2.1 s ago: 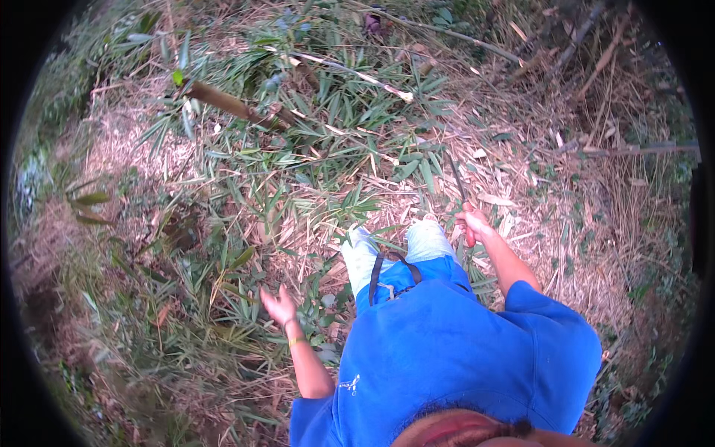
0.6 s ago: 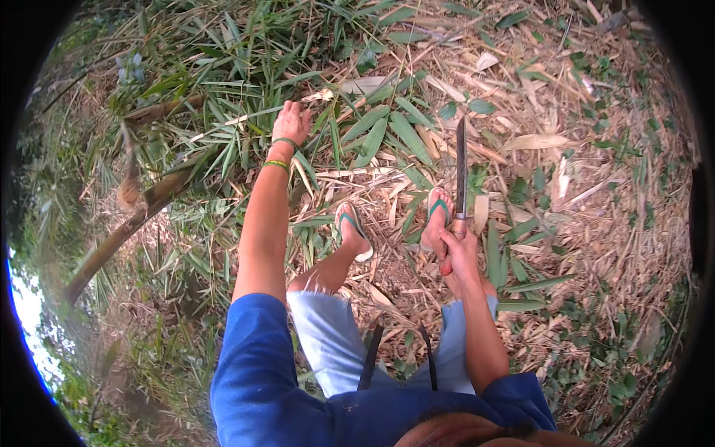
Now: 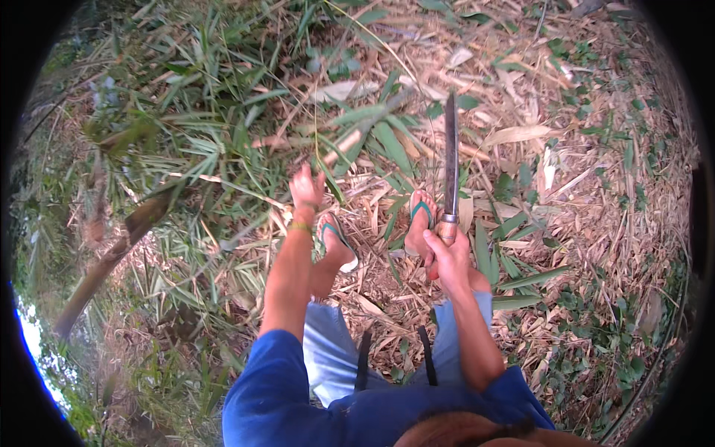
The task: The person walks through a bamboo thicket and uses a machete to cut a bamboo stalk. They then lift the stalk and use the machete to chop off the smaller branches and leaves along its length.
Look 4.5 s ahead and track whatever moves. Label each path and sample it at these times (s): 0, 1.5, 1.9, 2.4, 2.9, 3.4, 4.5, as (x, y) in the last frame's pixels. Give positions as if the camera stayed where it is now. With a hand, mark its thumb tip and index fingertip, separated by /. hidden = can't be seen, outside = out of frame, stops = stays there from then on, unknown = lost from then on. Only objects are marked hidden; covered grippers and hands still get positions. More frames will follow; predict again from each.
machete with orange handle: (450, 179) hidden hidden (42, 314) (183, 345) (542, 371) hidden
right hand: (428, 233)/(434, 235) outside outside (154, 390)/(150, 368) (272, 399)/(286, 392) (513, 389)/(514, 393) unknown

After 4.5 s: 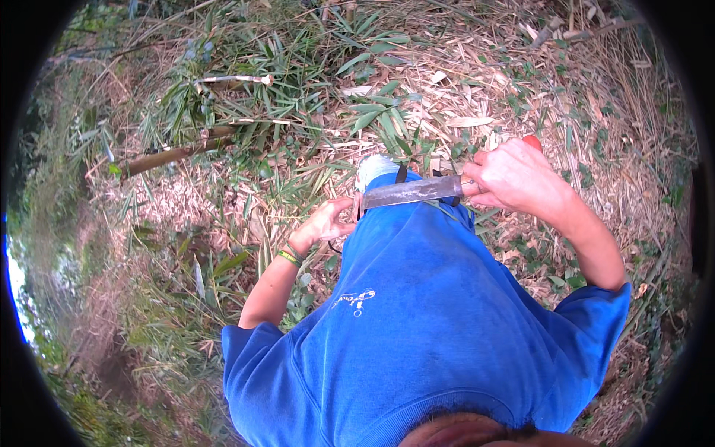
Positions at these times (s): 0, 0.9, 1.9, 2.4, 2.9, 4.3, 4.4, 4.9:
machete with orange handle: (438, 188) (374, 163) hidden hidden hidden hidden hidden hidden
left hand: (357, 230)/(358, 209) (360, 221)/(359, 200) (422, 115)/(419, 97) (458, 90)/(451, 80) (505, 61)/(501, 55) (530, 107)/(516, 109) (522, 107)/(512, 113) (469, 89)/(456, 89)
right hand: (478, 205)/(482, 178) (353, 211)/(345, 198) (531, 207)/(527, 209) (557, 188)/(555, 195) (573, 197)/(563, 202) (616, 100)/(613, 108) (605, 117)/(598, 119) (547, 204)/(543, 207)

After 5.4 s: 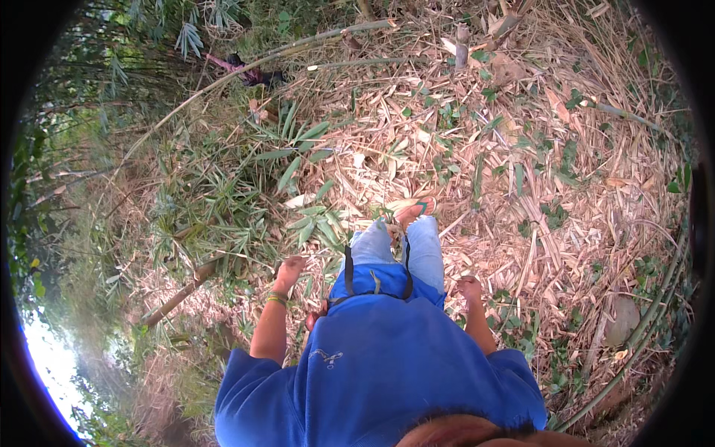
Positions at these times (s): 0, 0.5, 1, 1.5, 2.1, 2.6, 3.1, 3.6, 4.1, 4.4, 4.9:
left hand: (304, 260)/(303, 259) (307, 226)/(306, 228) (317, 153)/(312, 155) (380, 146)/(377, 154) (321, 99)/(323, 104) (282, 159)/(283, 169) (275, 151)/(280, 156) (306, 178)/(311, 187) (285, 141)/(288, 144) (296, 167)/(300, 173) (298, 155)/(301, 160)
right hand: (464, 276)/(459, 279) (486, 261)/(479, 264) (500, 171)/(497, 173) (376, 132)/(371, 136) (379, 88)/(375, 88) (455, 111)/(455, 117) (443, 126)/(442, 130) (447, 132)/(447, 135) (432, 139)/(431, 143) (433, 130)/(433, 135) (430, 126)/(429, 128)

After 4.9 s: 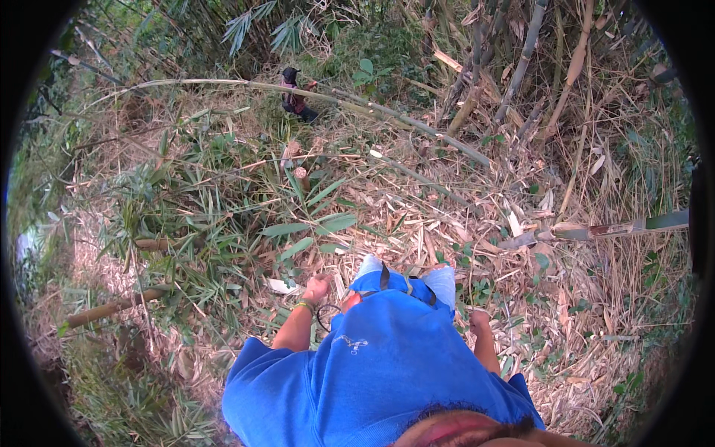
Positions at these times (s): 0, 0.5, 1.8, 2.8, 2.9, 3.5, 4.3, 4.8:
right hand: (472, 310)/(470, 312) (469, 311)/(467, 315) (468, 331)/(465, 335) (456, 315)/(452, 320) stops

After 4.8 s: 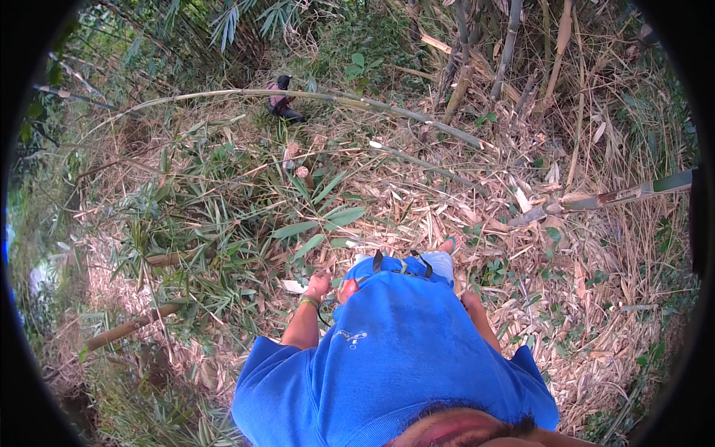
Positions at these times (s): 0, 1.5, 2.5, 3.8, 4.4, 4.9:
left hand: (331, 274)/(330, 275) (331, 273)/(332, 277) (332, 273)/(333, 276) (329, 278)/(330, 282) (353, 254)/(349, 258) (377, 229)/(372, 233)
right hand: (465, 297)/(461, 300) (465, 294)/(461, 297) (465, 293)/(461, 296) (468, 311)/(467, 317) (534, 222)/(543, 231) (542, 204)/(552, 216)

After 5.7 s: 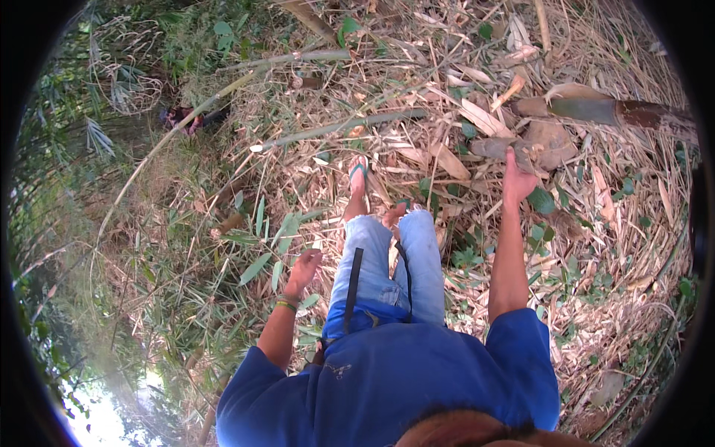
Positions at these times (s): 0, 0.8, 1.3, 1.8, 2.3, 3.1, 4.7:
long green bamboo stalk: (288, 58) (288, 58) (306, 55) (298, 58) (278, 63) (235, 25) (302, 62)
left hand: (319, 255)/(319, 253) (310, 120)/(310, 119) (344, 67)/(338, 51) (337, 65)/(338, 52) (309, 69)/(310, 52) (235, 9)/outside (270, 107)/(240, 56)
right hand: (510, 151)/(528, 153) (519, 149)/(542, 159) (548, 197)/(560, 205) (568, 218)/(577, 222) (545, 174)/(552, 185) (538, 167)/(551, 181) unknown

